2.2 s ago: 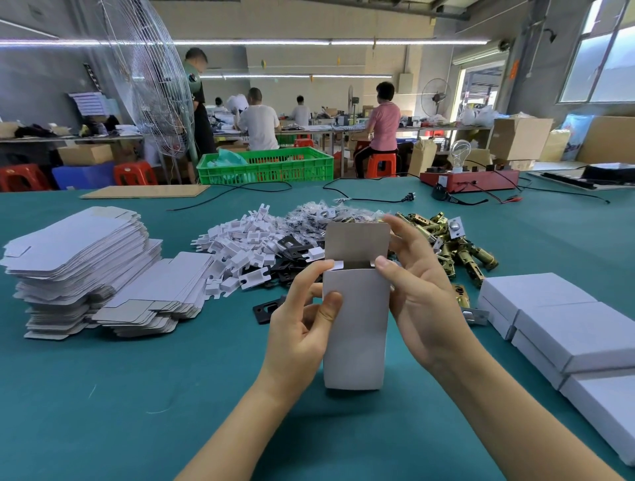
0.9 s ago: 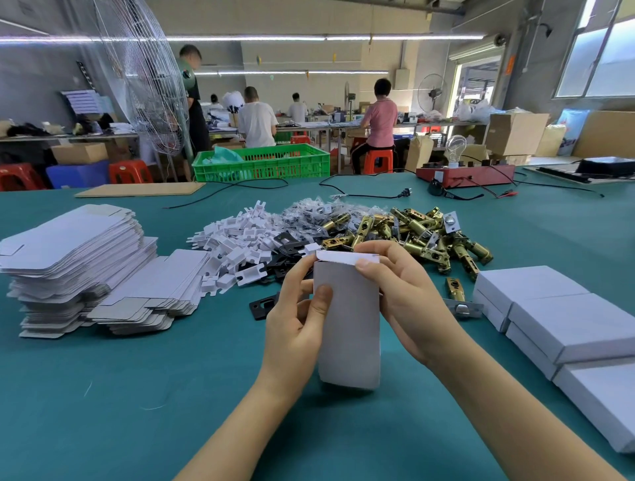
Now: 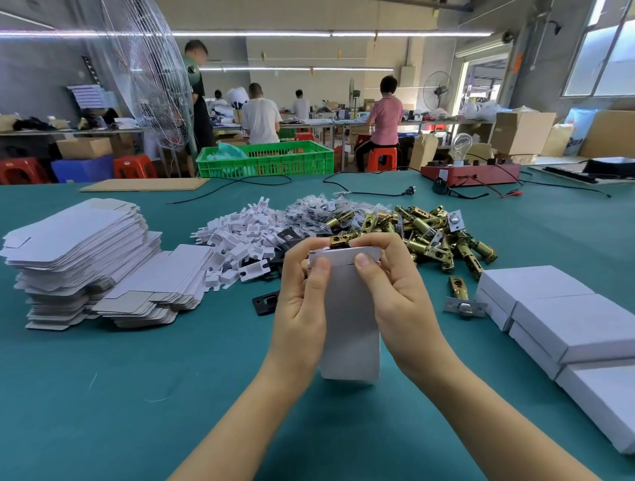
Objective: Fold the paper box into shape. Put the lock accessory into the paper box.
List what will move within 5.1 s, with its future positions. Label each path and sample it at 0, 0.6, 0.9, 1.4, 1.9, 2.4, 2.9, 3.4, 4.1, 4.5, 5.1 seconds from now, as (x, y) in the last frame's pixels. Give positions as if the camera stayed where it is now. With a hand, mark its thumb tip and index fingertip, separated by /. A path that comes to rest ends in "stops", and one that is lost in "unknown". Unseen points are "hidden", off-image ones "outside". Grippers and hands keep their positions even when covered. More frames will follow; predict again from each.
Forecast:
white paper box: (349, 316) (344, 322) (344, 322) (348, 324) (347, 324) (305, 277) (367, 275) (344, 296) (334, 302) (330, 298) (340, 299)
brass door latch: (461, 298) (461, 298) (461, 298) (461, 298) (461, 298) (461, 298) (461, 298) (461, 298) (461, 298) (451, 292) (439, 286)
left hand: (324, 259)/(335, 244) (319, 259)/(334, 252) (321, 262)/(335, 260) (324, 266)/(342, 261) (337, 275)/(334, 249) (297, 271)/(271, 259) (346, 308)/(325, 271) (338, 310)/(324, 296) (344, 317)/(335, 285) (342, 311)/(330, 292) (346, 319)/(339, 295)
right hand: (357, 257)/(346, 251) (356, 261)/(346, 252) (359, 264)/(346, 259) (369, 252)/(350, 263) (369, 263)/(359, 264) (363, 248)/(351, 271) (356, 302)/(389, 237) (356, 291)/(352, 272) (346, 300)/(344, 279) (418, 265)/(418, 265) (445, 290)/(448, 291)

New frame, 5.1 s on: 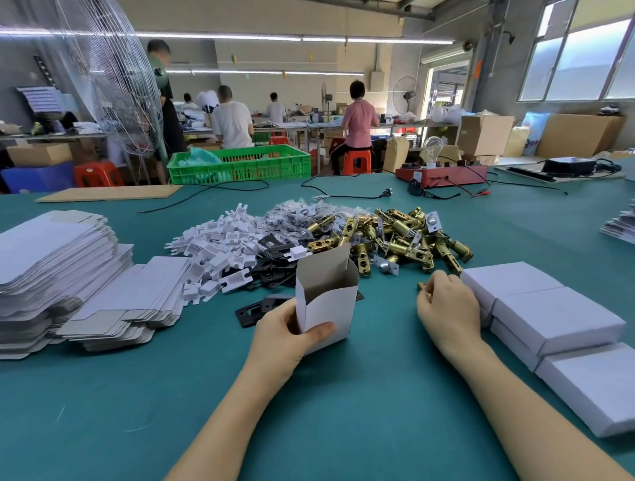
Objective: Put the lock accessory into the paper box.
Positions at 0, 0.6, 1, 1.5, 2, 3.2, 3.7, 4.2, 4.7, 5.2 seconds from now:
brass door latch: (424, 288) (413, 283) (404, 248) (366, 259) (361, 268) hidden hidden hidden hidden hidden
left hand: (334, 326)/(326, 302) (332, 321)/(322, 298) (328, 318)/(319, 300) (335, 327)/(329, 313) (340, 328)/(329, 317) (345, 327)/(340, 314) (343, 328)/(339, 301) (342, 326)/(337, 301) (333, 316)/(320, 287) (228, 286)/(257, 258)
right hand: (428, 290)/(431, 291) (408, 286)/(419, 269) (417, 249)/(412, 255) (380, 252)/(382, 241) (358, 258)/(387, 231) (361, 272)/(370, 286) (399, 271)/(389, 289) (341, 309)/(332, 299) (336, 317)/(335, 304) (338, 319)/(339, 310)

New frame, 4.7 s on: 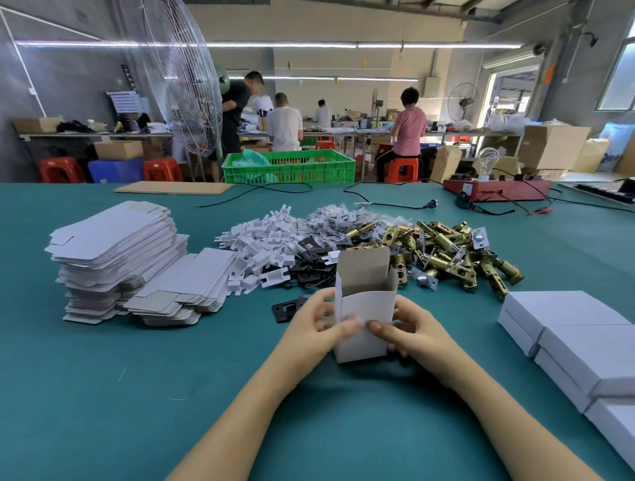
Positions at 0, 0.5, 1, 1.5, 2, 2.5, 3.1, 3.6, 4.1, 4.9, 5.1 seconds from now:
white plastic insert: (275, 278) (278, 270) (281, 262) (373, 267) hidden hidden hidden hidden hidden hidden hidden
black strike plate: (305, 301) (305, 301) (305, 301) (305, 301) (305, 301) (305, 301) (305, 301) (305, 301) (318, 311) (296, 285) (288, 250)
left hand: (364, 322)/(354, 292) (268, 282)/(297, 259) (294, 264)/(283, 266) (371, 256)/(374, 253) (369, 274)/(366, 279) (363, 275)/(361, 278) (338, 276)/(352, 281) (303, 277)/(326, 266) (319, 307)/(317, 291) (278, 282)/(289, 291) (283, 253)/(286, 255)
right hand: (368, 324)/(367, 311) (370, 326)/(371, 318) (368, 324)/(373, 318) (367, 323)/(373, 318) (368, 321)/(371, 315) (370, 324)/(373, 316) (368, 324)/(371, 316) (367, 324)/(372, 319) (367, 323)/(371, 320) (367, 323)/(370, 321) (375, 310)/(374, 300)

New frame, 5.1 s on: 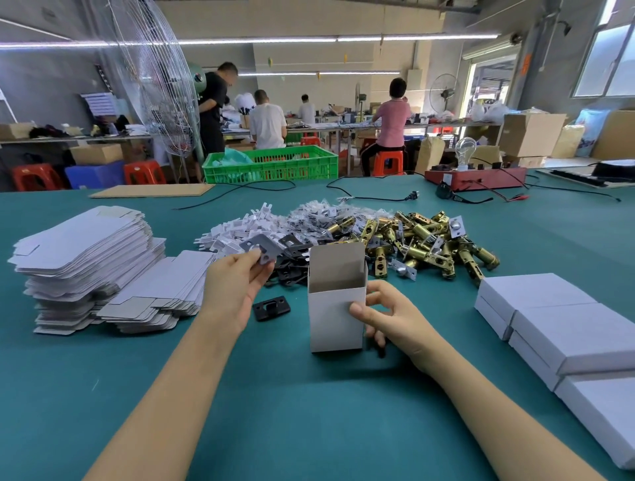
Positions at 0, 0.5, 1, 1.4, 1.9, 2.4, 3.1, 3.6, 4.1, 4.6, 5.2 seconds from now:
white paper box: (337, 306) (336, 305) (334, 305) (334, 307) (333, 306) (335, 305) (322, 290) (317, 288) (318, 286) (327, 295) (330, 295)
black strike plate: (263, 248) (340, 211) (350, 257) (331, 272) hidden hidden hidden hidden hidden hidden hidden
small clear bag of screws: hidden hidden hidden hidden hidden hidden hidden hidden hidden (390, 202) (335, 272)
left hand: (259, 251)/(261, 253) (342, 223)/(339, 231) (331, 330)/(334, 286) (328, 320)/(331, 291) (329, 320)/(333, 289) (335, 333)/(346, 299) (342, 312)/(336, 287) (337, 309)/(335, 287) (337, 308)/(334, 286) (341, 322)/(342, 294) (342, 324)/(344, 293)
right hand: (350, 304)/(351, 293) (352, 197)/(342, 199) (353, 245)/(342, 245) (333, 254)/(324, 256) (336, 261)/(321, 259) (381, 226)/(381, 235) (373, 214)/(370, 212) (328, 232)/(324, 223) (329, 222)/(327, 213) (401, 202)/(407, 190) (343, 231)/(340, 223)

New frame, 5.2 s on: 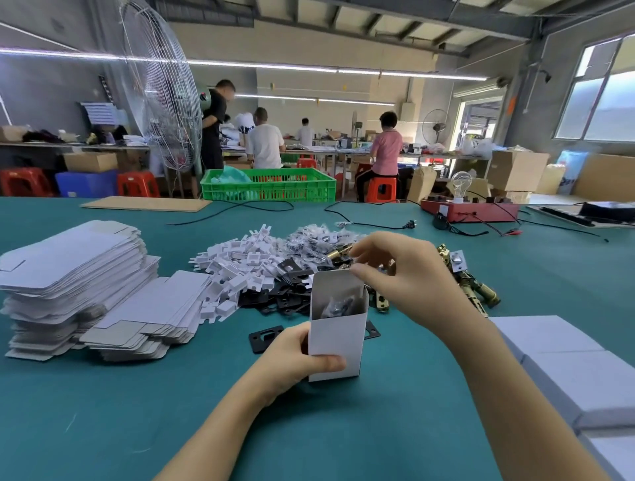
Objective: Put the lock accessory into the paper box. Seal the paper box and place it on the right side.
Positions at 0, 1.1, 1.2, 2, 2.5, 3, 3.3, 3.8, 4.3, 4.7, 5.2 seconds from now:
left hand: (346, 362)/(349, 328) (348, 364)/(348, 331) (348, 364)/(348, 331) (347, 363)/(347, 332) (347, 364)/(344, 332) (344, 359)/(343, 330) (344, 354)/(334, 310) (335, 338)/(323, 292) (320, 312)/(337, 306) (318, 304)/(334, 314) (326, 304)/(328, 281)
right hand: (354, 266)/(351, 257) (369, 285)/(350, 293) (369, 284)/(344, 296) (346, 283)/(336, 281) (347, 302)/(323, 306) (361, 287)/(363, 280) (348, 329)/(349, 315) (360, 330)/(373, 305) (360, 324)/(371, 295) (383, 313)/(360, 306) (372, 305)/(376, 296)

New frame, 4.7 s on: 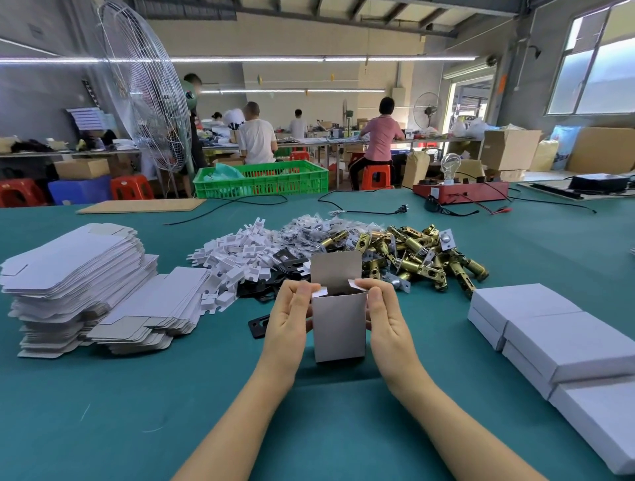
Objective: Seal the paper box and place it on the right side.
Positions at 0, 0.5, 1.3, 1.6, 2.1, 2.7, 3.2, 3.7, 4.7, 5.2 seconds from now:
white paper box: (338, 316) (339, 318) (339, 322) (339, 321) (339, 324) (339, 325) (337, 327) (338, 326) (334, 322) (348, 331)
left hand: (309, 285)/(325, 294) (317, 286)/(318, 264) (329, 294)/(334, 284) (329, 303)/(330, 278) (335, 292)/(337, 285) (327, 292)/(339, 284) (323, 294)/(336, 286) (327, 300)/(336, 290) (324, 311)/(318, 293) (315, 298)/(333, 316)
right hand: (371, 290)/(349, 286) (361, 284)/(363, 274) (352, 295)/(349, 282) (355, 291)/(351, 283) (351, 296)/(347, 286) (347, 291)/(340, 288) (351, 293)/(341, 286) (346, 305)/(343, 286) (323, 333)/(351, 279) (325, 348)/(353, 295)

